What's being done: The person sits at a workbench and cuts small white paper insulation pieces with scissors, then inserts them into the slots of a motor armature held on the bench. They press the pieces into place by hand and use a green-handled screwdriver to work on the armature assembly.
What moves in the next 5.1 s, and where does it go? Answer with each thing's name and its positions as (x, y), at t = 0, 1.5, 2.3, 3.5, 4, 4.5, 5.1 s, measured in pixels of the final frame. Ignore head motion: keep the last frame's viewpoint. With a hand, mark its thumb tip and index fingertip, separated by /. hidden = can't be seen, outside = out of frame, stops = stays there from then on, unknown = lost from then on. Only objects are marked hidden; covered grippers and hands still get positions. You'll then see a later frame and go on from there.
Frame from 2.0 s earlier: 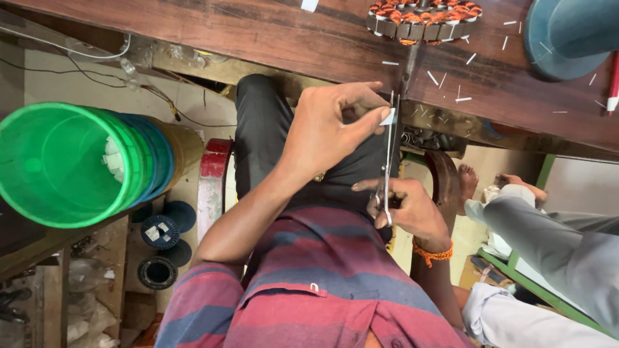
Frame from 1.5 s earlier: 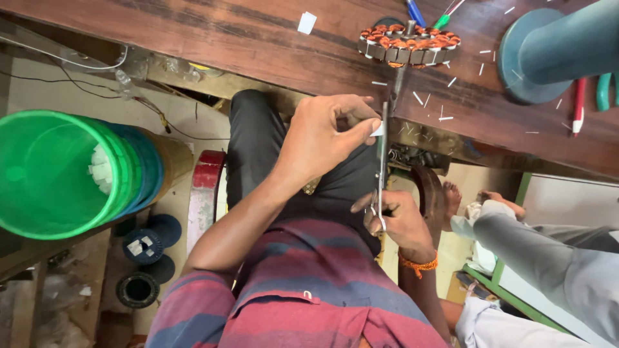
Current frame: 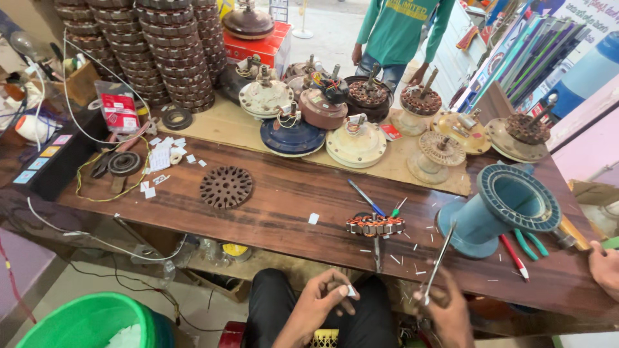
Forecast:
steel scissors: (437, 263) (396, 314) (400, 330) (439, 241) stops
small white insulation paper piece: (352, 291) (390, 282) (392, 294) (361, 298) (361, 302) (359, 299) (352, 288)
left hand: (345, 288)/(348, 288) (386, 280)/(386, 274) (387, 286)/(389, 284) (356, 299)/(358, 298) (359, 300)/(358, 303) (354, 298)/(355, 296) (348, 289)/(349, 283)
right hand: (415, 295)/(429, 264) outside/(373, 343) outside (366, 303)/(363, 292) (369, 306)/(371, 298) (364, 304)/(365, 296) (354, 289)/(354, 284)

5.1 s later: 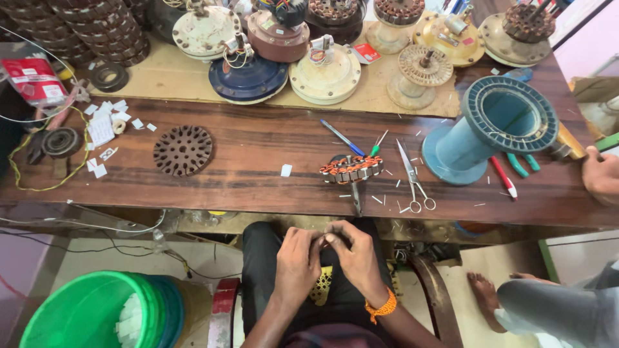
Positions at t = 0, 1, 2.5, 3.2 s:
small white insulation paper piece: (324, 238) (331, 240) (336, 239) (343, 250)
left hand: (318, 241)/(318, 236) (326, 243)/(328, 239) (327, 244)/(328, 239) (339, 259)/(338, 247)
right hand: (328, 237)/(328, 232) (336, 240)/(336, 232) (337, 240)/(336, 235) (346, 247)/(347, 247)

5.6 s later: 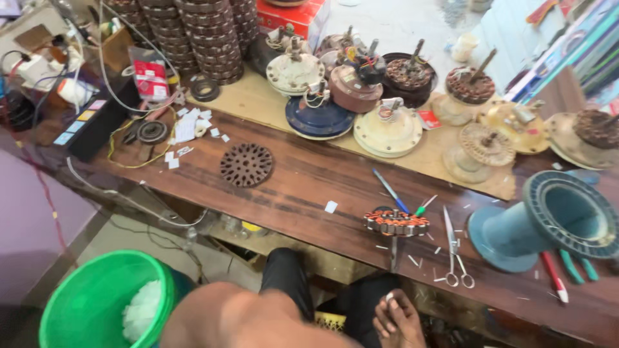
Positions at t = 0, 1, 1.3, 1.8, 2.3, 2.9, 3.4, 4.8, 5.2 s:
small white insulation paper piece: (390, 297) (365, 339) (386, 319) (434, 284) (408, 235) (409, 206) (420, 207) (411, 210) (402, 217)
copper-wound motor armature with shaft: (397, 224) (402, 236) (401, 224) (400, 224) (400, 217) (400, 208) (398, 214) (400, 218) (396, 222)
left hand: outside/(346, 344) (395, 253)/(397, 205) (403, 233)/(398, 180) (403, 230)/(409, 197) (406, 223)/(413, 196) (404, 204)/(416, 184) (405, 214)/(414, 195) (403, 214)/(406, 199) (398, 221)/(399, 205)
right hand: (391, 296)/(387, 291) (370, 338)/(370, 337) (393, 320)/(393, 319) (435, 283)/(441, 277) (412, 236)/(416, 232) (414, 209)/(420, 205) (423, 207)/(430, 201) (422, 219)/(421, 209) (414, 233)/(405, 218)

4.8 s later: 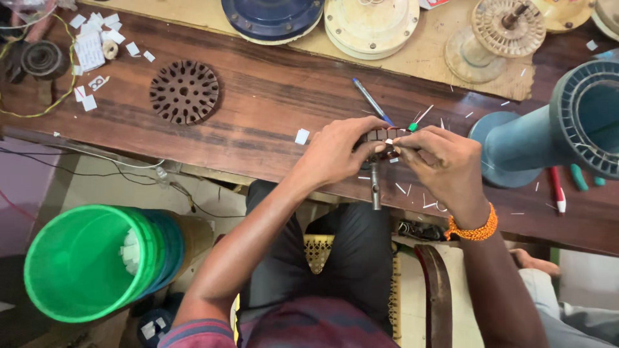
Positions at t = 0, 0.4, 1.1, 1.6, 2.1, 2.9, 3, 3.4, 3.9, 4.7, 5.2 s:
small white insulation paper piece: (390, 142) (377, 155) (376, 156) (383, 174) (385, 180) (386, 176) (387, 175) hidden hidden hidden hidden
copper-wound motor armature with shaft: (380, 143) (370, 153) (368, 158) (378, 167) (381, 169) (381, 169) (381, 168) (376, 171) (381, 176) (373, 183) (372, 179)
left hand: (380, 146)/(385, 126) (373, 157)/(375, 136) (373, 173)/(376, 136) (379, 179)/(373, 145) (387, 180)/(374, 153) (387, 179)/(374, 159) (386, 179)/(374, 159) (387, 191)/(379, 164) (390, 195)/(379, 166) (366, 203)/(377, 180) (358, 198)/(370, 174)
right hand: (403, 151)/(401, 140) (391, 173)/(380, 156) (382, 163)/(387, 145) (386, 180)/(390, 149) (387, 184)/(395, 154) (390, 182)/(394, 159) (390, 183)/(395, 160) (389, 185)/(399, 153) (396, 186)/(400, 162) (386, 202)/(398, 182) (428, 161)/(416, 152)

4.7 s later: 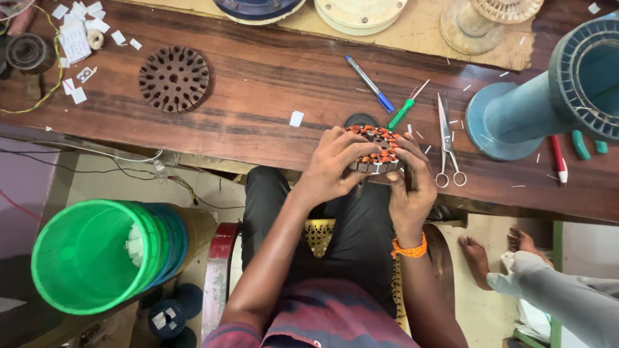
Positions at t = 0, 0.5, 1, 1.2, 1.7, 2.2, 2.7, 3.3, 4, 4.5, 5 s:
copper-wound motor armature with shaft: (372, 152) (371, 149) (374, 137) (372, 136) (378, 126) (375, 121) (375, 130) (377, 136) (376, 133) (375, 130) (377, 136)
green-handled screwdriver: (408, 104) (408, 104) (413, 108) (430, 103) (425, 145) (408, 121) (404, 138) (408, 166) (397, 168) (392, 167) (408, 156)
left hand: (366, 173)/(375, 149) (358, 169)/(369, 143) (358, 151)/(367, 123) (361, 158)/(370, 123) (374, 154)/(379, 122) (371, 145)/(385, 119) (370, 153)/(385, 127) (372, 157)/(387, 124) (363, 151)/(384, 132) (361, 149)/(384, 131) (369, 162)/(386, 135)
right hand: (386, 169)/(397, 149) (426, 128)/(415, 120) (399, 106)/(419, 98) (433, 107)/(442, 83) (420, 154)/(413, 131) (422, 132)/(409, 120) (426, 148)/(403, 132) (414, 177)/(408, 158) (398, 177)/(398, 160) (394, 173)/(392, 156) (424, 162)/(410, 150)

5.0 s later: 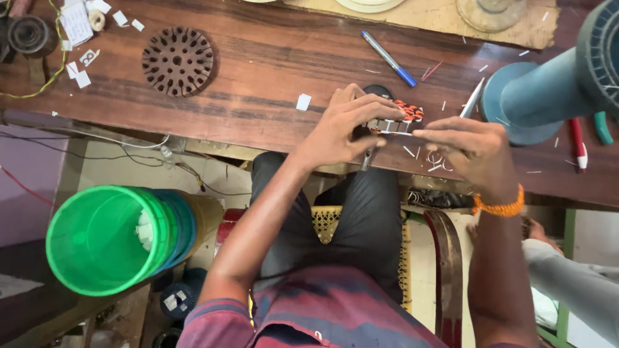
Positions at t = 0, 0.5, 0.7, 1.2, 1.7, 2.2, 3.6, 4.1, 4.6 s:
copper-wound motor armature with shaft: (390, 116) (393, 111) (394, 113) (389, 116) (383, 117) (379, 115) (376, 114) (378, 110) (380, 110)
green-handled screwdriver: (422, 136) (462, 100) (465, 96) (450, 162) (434, 150) (434, 165) (475, 181) (449, 152) (463, 115)
left hand: (381, 143)/(399, 115) (390, 135)/(398, 112) (393, 137)/(402, 112) (396, 142)/(398, 109) (390, 144)/(393, 114) (380, 147)/(389, 111) (374, 118)/(378, 107) (374, 116)/(372, 109) (370, 94)/(361, 90)
right hand: (438, 143)/(424, 130) (472, 93)/(465, 85) (475, 89)/(464, 86) (445, 170)/(450, 148) (423, 155)/(430, 139) (440, 162)/(434, 152) (479, 182)/(476, 171) (456, 148)/(450, 143) (464, 123)/(476, 107)

